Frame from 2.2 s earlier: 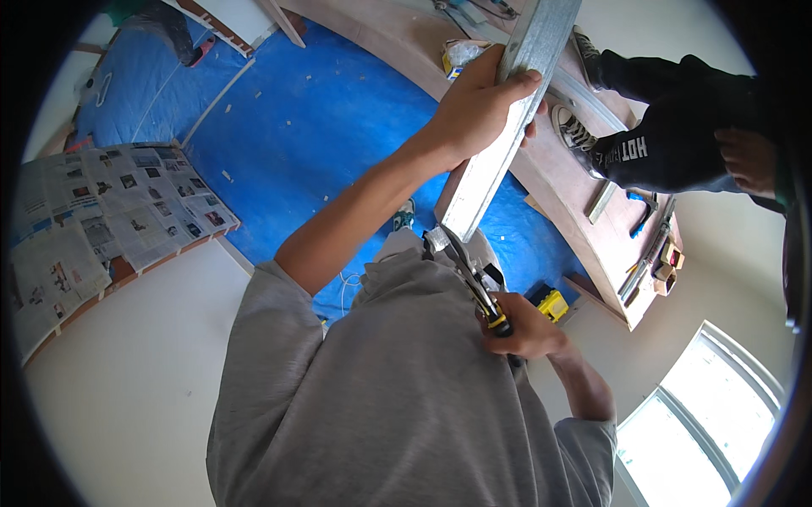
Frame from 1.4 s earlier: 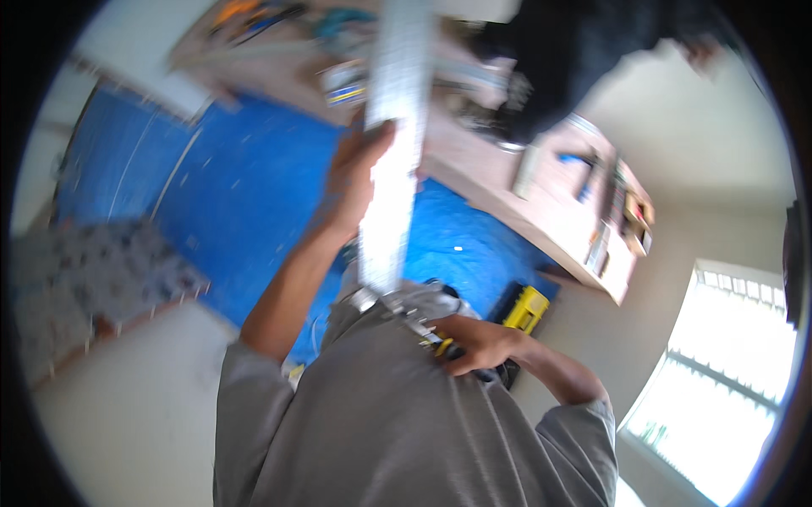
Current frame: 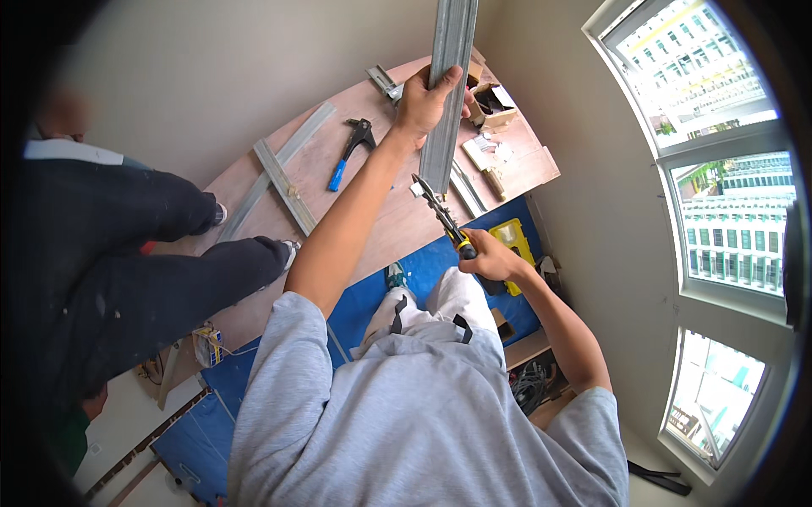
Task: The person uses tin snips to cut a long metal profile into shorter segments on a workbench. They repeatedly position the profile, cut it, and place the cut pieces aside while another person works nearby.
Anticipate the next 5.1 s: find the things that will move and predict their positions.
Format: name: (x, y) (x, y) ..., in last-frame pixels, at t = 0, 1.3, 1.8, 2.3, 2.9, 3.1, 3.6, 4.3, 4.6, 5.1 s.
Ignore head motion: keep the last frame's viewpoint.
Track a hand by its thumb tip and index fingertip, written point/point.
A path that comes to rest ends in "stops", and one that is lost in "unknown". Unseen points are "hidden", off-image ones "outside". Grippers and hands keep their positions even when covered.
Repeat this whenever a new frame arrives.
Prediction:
short galvanized metal channel: (448, 76) (495, 25) (481, 29) (473, 32) (441, 47) (451, 44) (454, 55) (460, 24) (464, 15) (446, 28)
yellow and black tin snips: (457, 236) (525, 175) (523, 176) (512, 179) (519, 183) (525, 183) (529, 190) (514, 184) (506, 189) (514, 178)
left hand: (459, 67)/(461, 78) (500, 1)/(500, 20) (483, 5)/(482, 22) (476, 4)/(471, 20) (438, 9)/(440, 25) (447, 5)/(449, 19) (456, 14)/(454, 30) (475, 18)/(468, 34) (476, 14)/(469, 28) (448, 1)/(455, 21)
right hand: (462, 267)/(464, 255) (559, 201)/(529, 195) (556, 201)/(530, 198) (538, 202)/(526, 194) (557, 203)/(519, 197) (565, 201)/(525, 201) (572, 205)/(537, 208) (549, 202)/(521, 205) (540, 210)/(520, 209) (555, 198)/(518, 203)

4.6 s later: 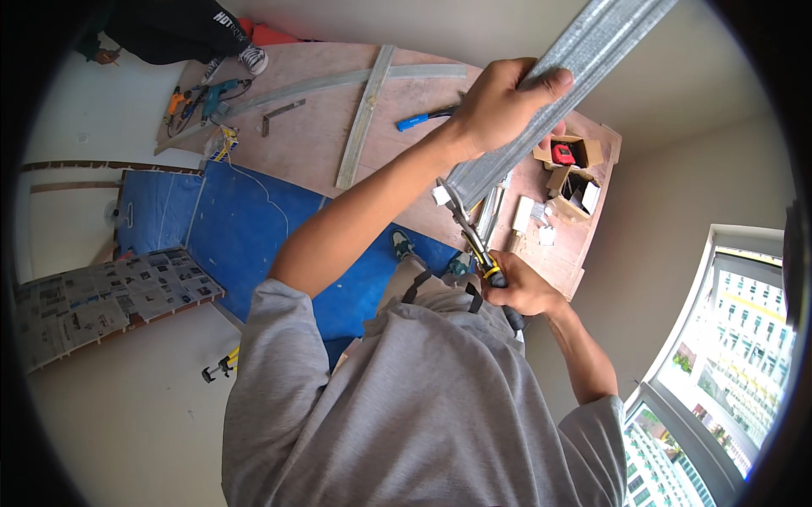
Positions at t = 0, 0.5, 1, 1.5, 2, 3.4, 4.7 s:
short galvanized metal channel: (565, 72) (527, 67) (520, 61) (499, 68) (457, 63) (458, 76) (350, 165)
yellow and black tin snips: (482, 255) (491, 252) (487, 263) (488, 262) (486, 258) (481, 270) (491, 272)
left hand: (570, 76)/(566, 92) (543, 39)/(551, 70) (529, 26)/(543, 65) (491, 18)/(521, 56) outside/(459, 27) (441, 17)/(471, 47) (378, 174)/(363, 165)
right hand: (486, 298)/(477, 280) (500, 302)/(475, 273) (491, 310)/(480, 281) (494, 310)/(478, 287) (488, 302)/(486, 283) (492, 317)/(480, 295) (472, 306)/(476, 273)

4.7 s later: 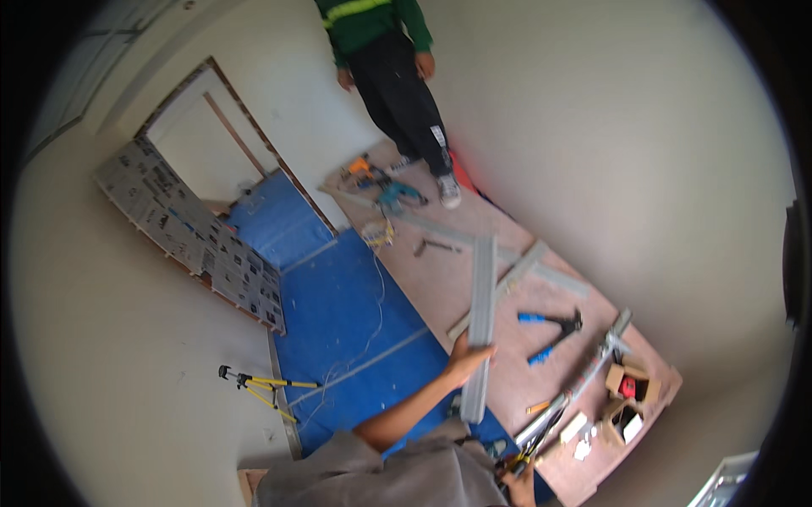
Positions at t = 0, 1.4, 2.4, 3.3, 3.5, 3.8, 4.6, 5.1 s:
short galvanized metal channel: (481, 328) (316, 301) (347, 298) (323, 273) (338, 280) (363, 272) (435, 263) (529, 251)
yellow and black tin snips: (527, 456) (412, 357) (363, 364) (346, 328) (361, 330) (394, 333) (481, 362) (536, 401)
left hand: (496, 346)/(489, 334) (320, 329)/(330, 311) (345, 330)/(346, 313) (331, 317)/(335, 299) (345, 318)/(351, 302) (380, 324)/(375, 307) (458, 292)/(448, 281) (534, 264)/(526, 222)
right hand: (497, 474)/(514, 453) (387, 365)/(408, 350) (336, 381)/(362, 360) (324, 353)/(359, 328) (338, 357)/(373, 333) (371, 363)/(409, 336) (453, 404)/(477, 356) (517, 424)/(524, 394)

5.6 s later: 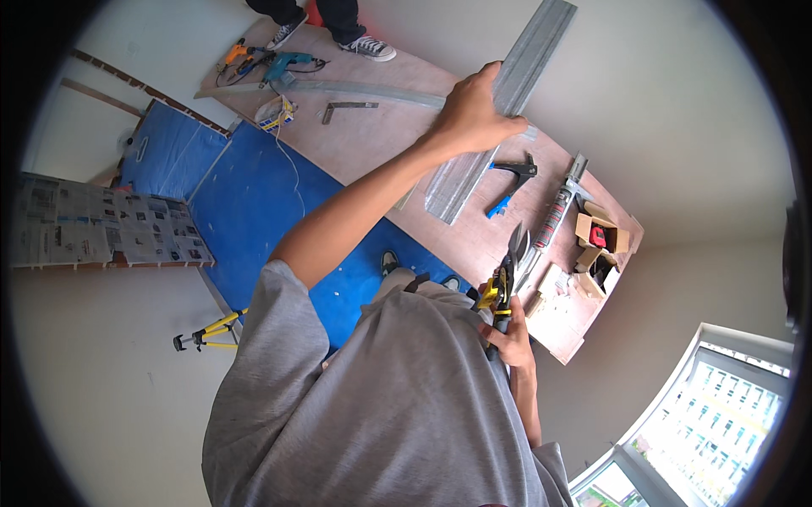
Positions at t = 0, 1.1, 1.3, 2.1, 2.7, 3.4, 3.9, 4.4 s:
short galvanized metal channel: (501, 108) (376, 243) (344, 269) (282, 263) (273, 267) (247, 274) (240, 252) (168, 188)
yellow and black tin snips: (504, 285) (447, 293) (409, 289) (321, 286) (325, 307) (292, 305) (300, 308) (274, 335)
left hand: (517, 121)/(494, 65) (372, 275)/(372, 241) (336, 296)/(340, 269) (286, 298)/(290, 303) (275, 285)/(282, 282) (250, 290)/(257, 282) (246, 274)/(250, 255) (178, 223)/(172, 191)
right hand: (479, 330)/(492, 282) (426, 313)/(429, 291) (386, 304)/(399, 277) (331, 297)/(347, 271) (327, 313)/(342, 288) (288, 327)/(300, 294) (286, 325)/(296, 297) (270, 374)/(276, 345)

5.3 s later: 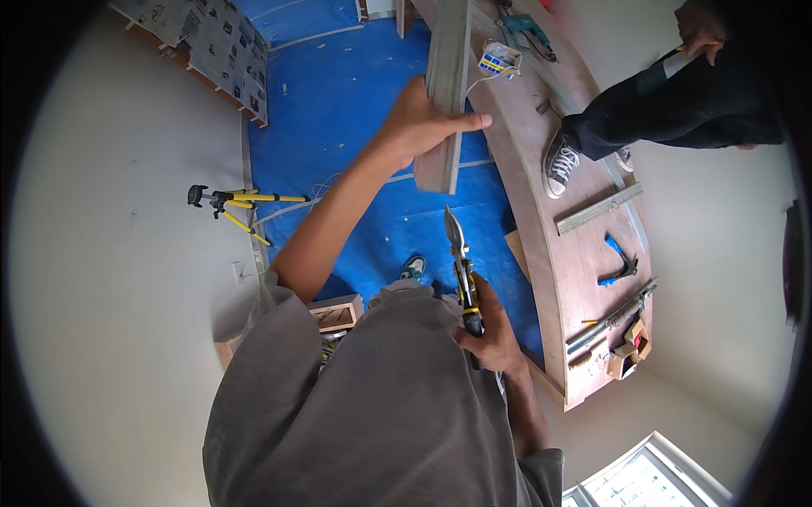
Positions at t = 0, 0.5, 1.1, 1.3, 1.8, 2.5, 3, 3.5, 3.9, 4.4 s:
short galvanized metal channel: (445, 82) (434, 98) (464, 151) (445, 157) (446, 167) (468, 171) (517, 152) (515, 116) (460, 37) (453, 34)
yellow and black tin snips: (466, 281) (459, 284) (443, 301) (436, 300) (436, 299) (430, 287) (477, 210) (475, 159) (429, 79) (384, 34)
left hand: (495, 124)/(461, 94) (450, 146)/(435, 107) (450, 197)/(470, 165) (430, 203)/(450, 173) (424, 209)/(447, 179) (454, 198)/(463, 181) (500, 161)/(498, 154) (512, 111)/(500, 111) (453, 31)/(446, 41) (429, 14)/(431, 17)
right hand: (456, 333)/(470, 275) (451, 338)/(461, 281) (457, 347)/(451, 285) (448, 344)/(439, 286) (450, 341)/(434, 282) (443, 338)/(444, 282) (481, 241)/(484, 212) (482, 180)/(486, 162) (436, 91)/(444, 86) (376, 37)/(396, 41)

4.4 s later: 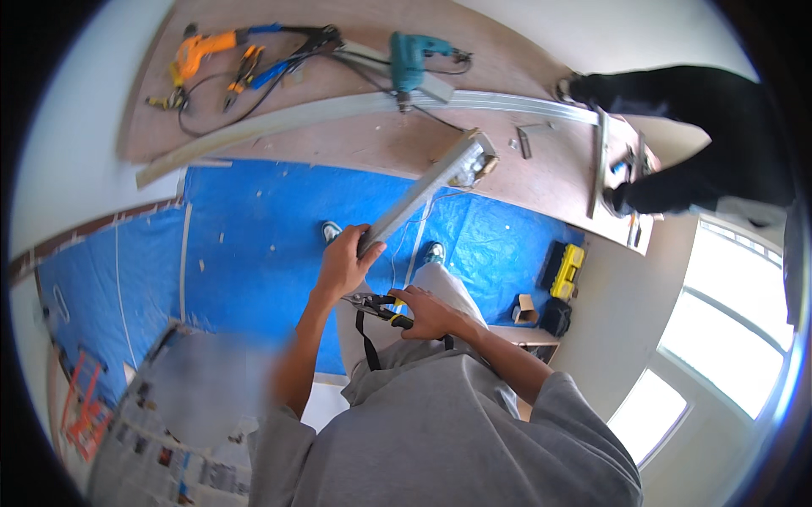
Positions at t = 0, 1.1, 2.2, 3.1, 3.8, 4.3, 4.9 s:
short galvanized metal channel: (409, 205) (537, 195) (542, 202) stops
yellow and black tin snips: (378, 307) (539, 315) (557, 220) (522, 248) (518, 246) (514, 256) (515, 248)
left hand: (383, 243)/(368, 225) (528, 208)/(529, 199) (541, 207)/(537, 189) (550, 265)/(512, 255) (542, 264)/(509, 254) (565, 226)/(558, 204) (545, 205)/(542, 196)
right hand: (405, 334)/(391, 291) (539, 343)/(547, 314) (571, 239)/(548, 208) (528, 272)/(518, 250) (522, 267)/(515, 245) (519, 280)/(514, 252) (516, 274)/(514, 247)

